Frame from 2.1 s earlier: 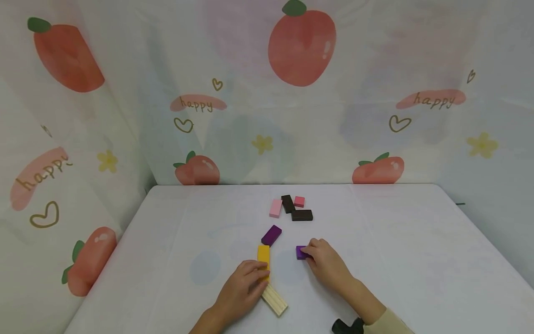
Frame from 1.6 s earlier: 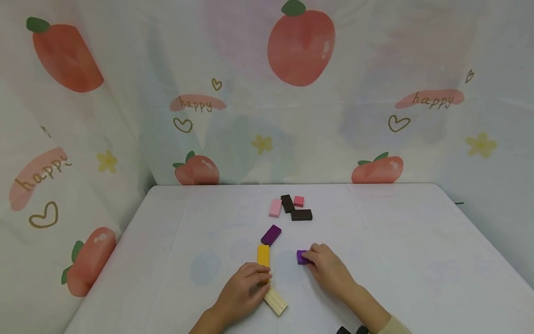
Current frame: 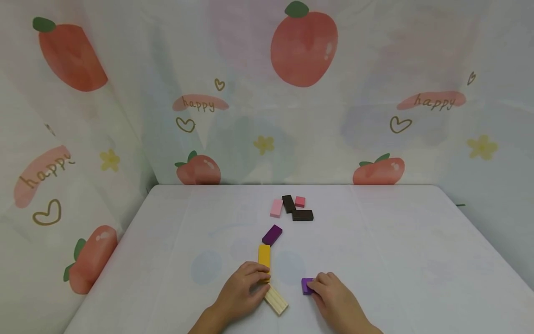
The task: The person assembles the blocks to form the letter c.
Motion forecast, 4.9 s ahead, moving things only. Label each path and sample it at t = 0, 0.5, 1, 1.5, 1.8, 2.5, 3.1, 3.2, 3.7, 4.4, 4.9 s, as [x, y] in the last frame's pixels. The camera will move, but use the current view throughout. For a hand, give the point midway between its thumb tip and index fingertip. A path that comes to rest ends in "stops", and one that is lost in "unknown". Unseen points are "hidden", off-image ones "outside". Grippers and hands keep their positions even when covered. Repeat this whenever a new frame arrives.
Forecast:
light purple block: [313, 286] [311, 294] [310, 296] [308, 302] [305, 305] [301, 313] stops
right hand: [319, 290] [317, 298] [315, 298] [309, 305] [306, 307] [299, 315] [296, 314] stops

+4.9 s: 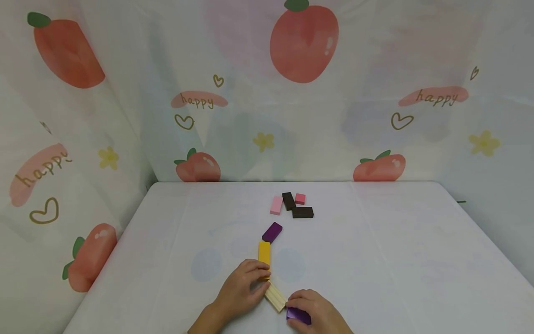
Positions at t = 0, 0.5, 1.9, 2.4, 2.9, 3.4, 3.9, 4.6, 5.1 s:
right hand: [294, 314] [293, 306] [295, 297] [300, 260] [306, 230] [308, 220] stops

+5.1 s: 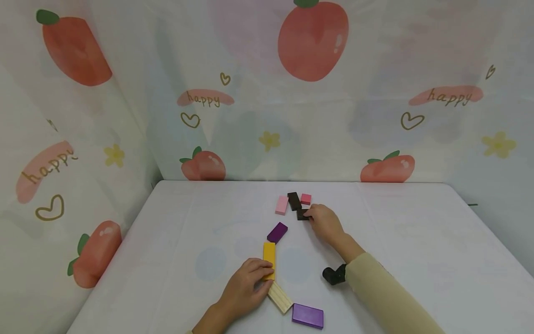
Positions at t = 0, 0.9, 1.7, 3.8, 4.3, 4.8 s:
dark brown block: [306, 214] [301, 219] [298, 221] hidden [295, 222] [295, 222]
right hand: [316, 217] [312, 221] [307, 224] unknown

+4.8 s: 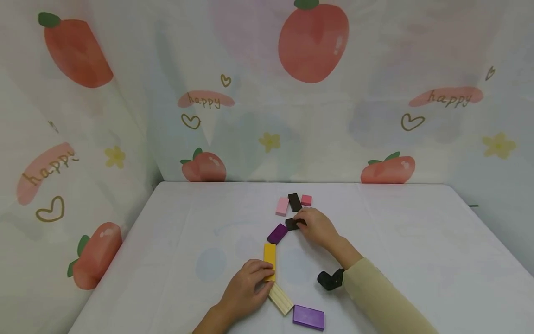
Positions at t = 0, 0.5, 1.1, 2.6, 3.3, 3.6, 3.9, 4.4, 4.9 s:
dark brown block: [295, 202] [295, 202] [294, 202] [301, 204] [308, 208] [311, 211] [315, 215] [319, 221] [324, 228]
right hand: [306, 221] [312, 208] [304, 208] [311, 210] [318, 215] [321, 217] [325, 221] [329, 229] [334, 236]

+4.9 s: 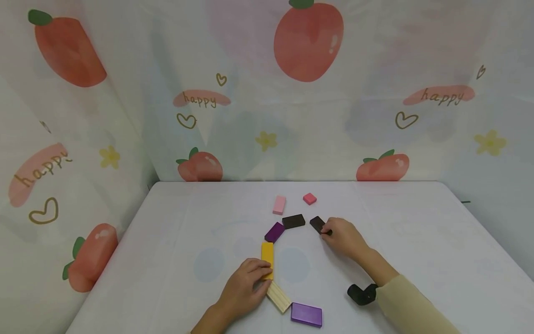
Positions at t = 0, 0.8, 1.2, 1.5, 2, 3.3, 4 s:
dark brown block: [320, 225] [321, 227] [325, 237] [328, 242] [331, 253] [336, 275] [337, 289]
right hand: [330, 234] [327, 228] [331, 239] [333, 244] [337, 256] [339, 274] [340, 289]

